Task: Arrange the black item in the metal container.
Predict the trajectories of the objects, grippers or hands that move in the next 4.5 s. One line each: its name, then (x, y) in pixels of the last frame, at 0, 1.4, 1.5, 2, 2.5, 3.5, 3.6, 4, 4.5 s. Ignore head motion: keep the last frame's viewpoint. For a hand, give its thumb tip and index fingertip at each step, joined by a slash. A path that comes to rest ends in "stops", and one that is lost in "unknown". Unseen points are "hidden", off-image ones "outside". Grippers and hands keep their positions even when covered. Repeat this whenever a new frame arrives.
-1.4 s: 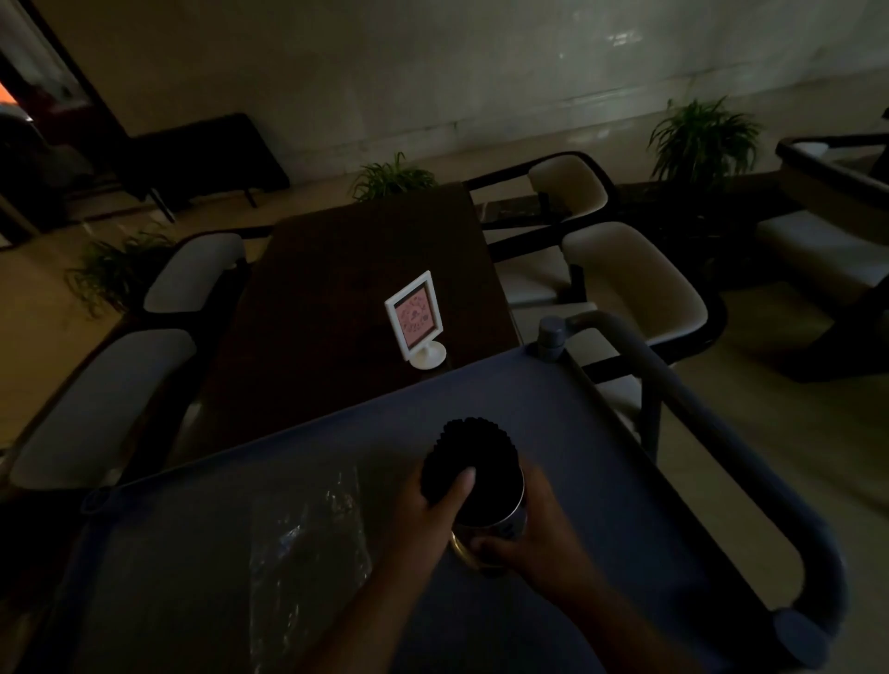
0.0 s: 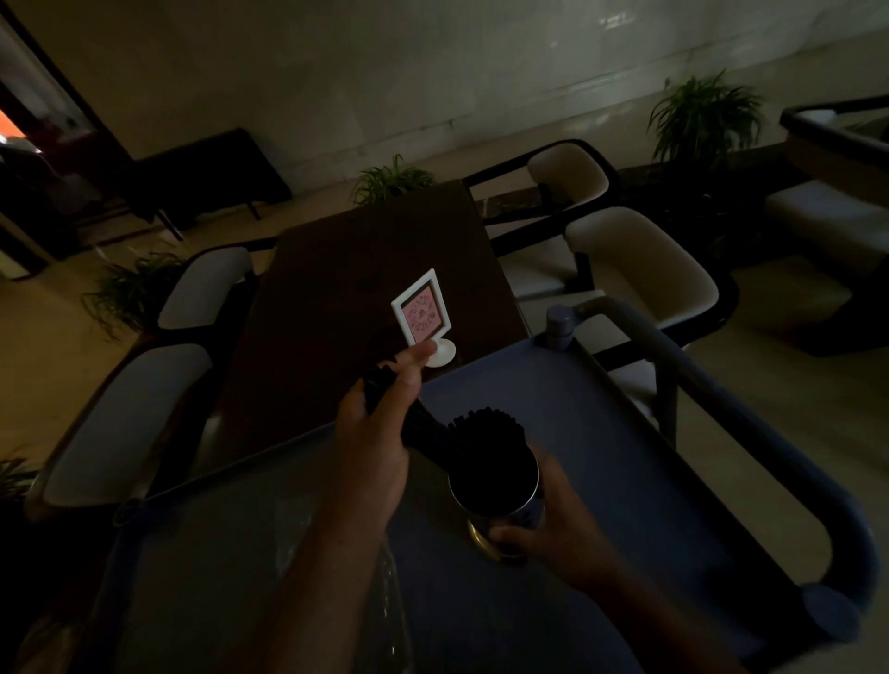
bundle of black straws: (421, 428) (386, 427) (382, 439) (428, 434) (429, 474) (564, 424) (562, 421) (542, 412) (529, 411)
left hand: (420, 367)/(428, 351) (276, 383)/(292, 393) (287, 402)/(304, 411) (380, 472)/(395, 449) (411, 495)/(451, 470) (491, 537)/(448, 456) (506, 542)/(460, 448) (517, 535)/(485, 456) (517, 534)/(487, 457)
right hand: (494, 539)/(511, 444) (412, 385)/(361, 402) (429, 383)/(386, 395) (396, 361)/(394, 367) (338, 499)/(358, 476) (582, 344)/(581, 349) (579, 348)/(570, 358) (557, 340)/(543, 349) (491, 407)/(491, 386)

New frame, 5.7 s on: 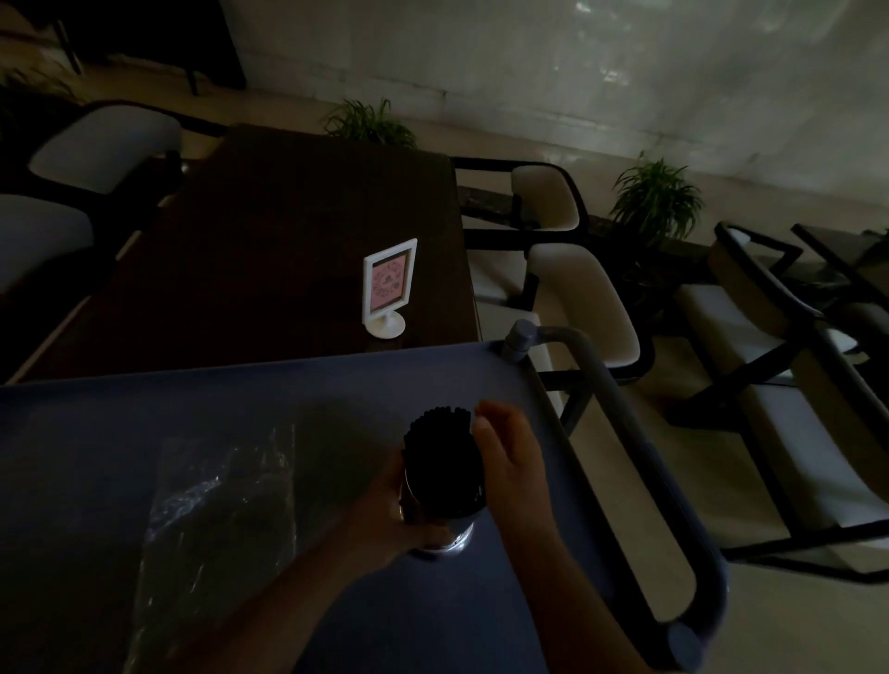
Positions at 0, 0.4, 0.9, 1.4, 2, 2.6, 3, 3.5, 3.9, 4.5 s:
left hand: (456, 538)/(437, 447) (449, 537)/(425, 461) (424, 525)/(407, 456) (413, 545)/(397, 453) (419, 490)/(409, 435) (428, 485)/(422, 440) (421, 485)/(414, 443) (420, 483)/(415, 447) (430, 483)/(396, 405) (206, 506)/(225, 493)
right hand: (477, 418)/(473, 405) (476, 447)/(456, 433) (475, 463)/(464, 440) (448, 490)/(455, 457) (430, 471)/(441, 442) (427, 467)/(433, 440) (428, 470)/(430, 448) (428, 470)/(432, 447) (433, 456)/(450, 403) (341, 461)/(323, 463)

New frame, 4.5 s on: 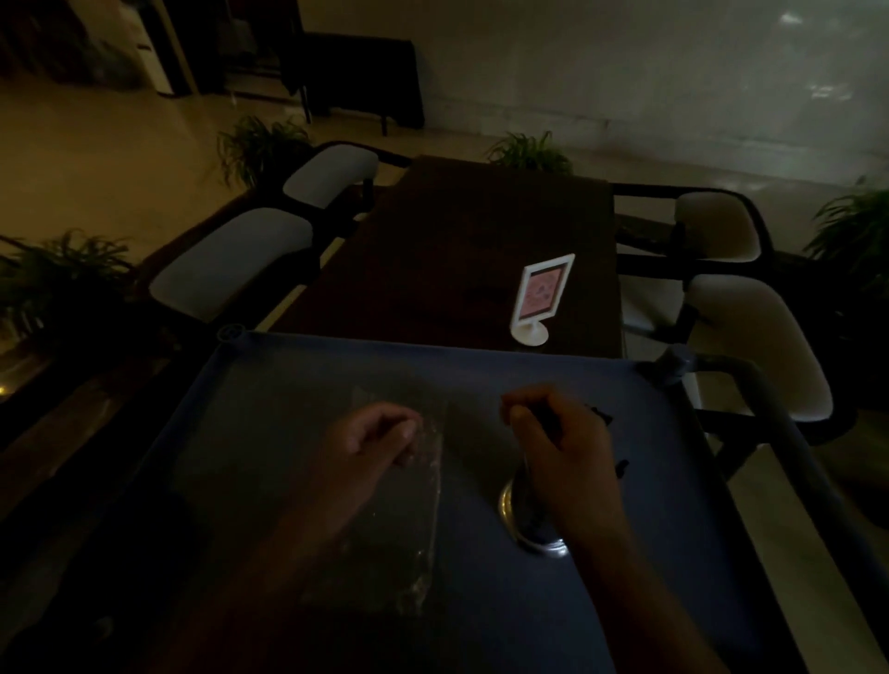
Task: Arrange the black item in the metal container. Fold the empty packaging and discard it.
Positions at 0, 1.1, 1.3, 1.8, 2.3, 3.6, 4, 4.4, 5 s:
clear plastic bag: (382, 507) (386, 503) (381, 496) (365, 502) (361, 441) (393, 414) (399, 425) (396, 403) (398, 424)
left hand: (407, 425)/(421, 418) (347, 475)/(336, 480) (340, 466)/(337, 474) (320, 483)/(326, 493) (302, 454)/(316, 444) (328, 392)/(324, 344) (346, 411)/(351, 398) (327, 401)/(342, 382) (321, 398)/(340, 426)
right hand: (513, 412)/(504, 406) (435, 486)/(440, 489) (436, 481)/(434, 483) (416, 507)/(412, 503) (427, 455)/(417, 455) (462, 393)/(459, 367) (448, 394)/(441, 400) (464, 379)/(443, 364) (472, 374)/(454, 406)

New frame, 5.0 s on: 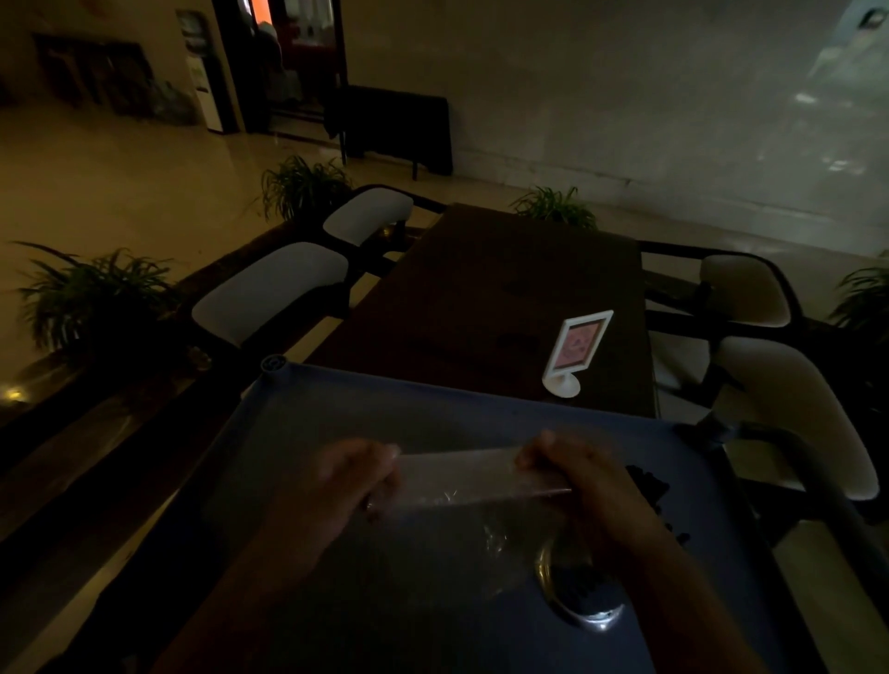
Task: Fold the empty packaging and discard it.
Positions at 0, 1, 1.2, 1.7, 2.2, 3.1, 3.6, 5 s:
clear plastic bag: (465, 479) (450, 516) (438, 487) (479, 481) (480, 492) (482, 536) (484, 512) (468, 503)
left hand: (390, 446)/(403, 475) (465, 515)/(469, 491) (448, 474)/(446, 448) (464, 462)/(457, 439) (453, 476)/(462, 450) (439, 484)/(463, 491) (463, 484)/(467, 466) (450, 499)/(455, 499)
right hand: (541, 434)/(522, 465) (483, 458)/(467, 413) (535, 412)/(496, 406) (497, 477)/(471, 475) (491, 494)/(485, 487) (532, 505)/(517, 500) (562, 487)/(552, 484) (486, 519)/(483, 505)

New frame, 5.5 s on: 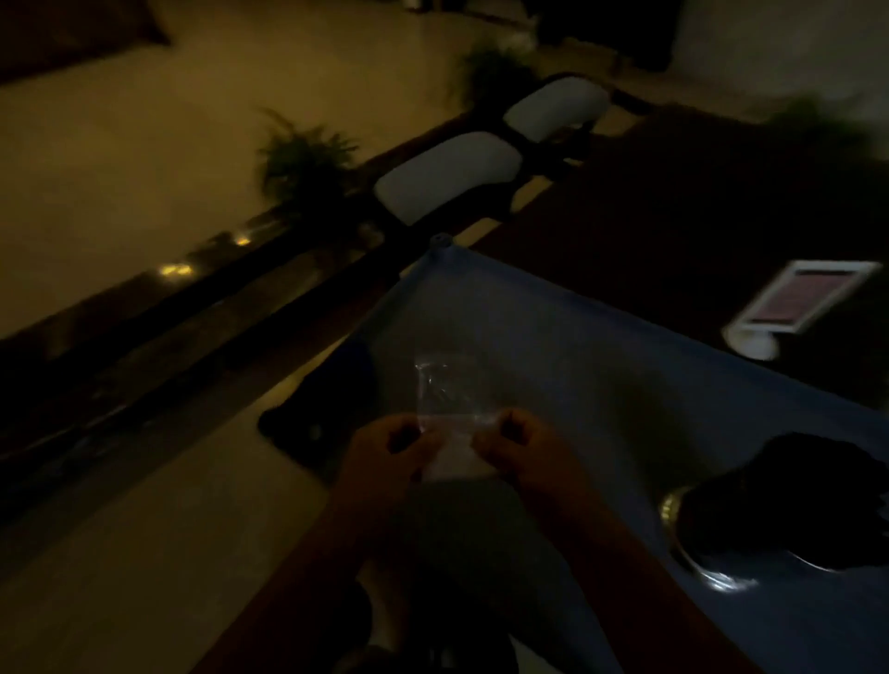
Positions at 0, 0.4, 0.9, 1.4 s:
clear plastic bag: (456, 438) (236, 613) (246, 653) (303, 644)
left hand: (441, 432)/(444, 432) (205, 625)/(203, 614) (220, 670)/(223, 663) (286, 661)/(288, 648)
right hand: (475, 440)/(475, 429) (267, 598)/(258, 581) (271, 642)/(258, 636) (318, 632)/(315, 636)

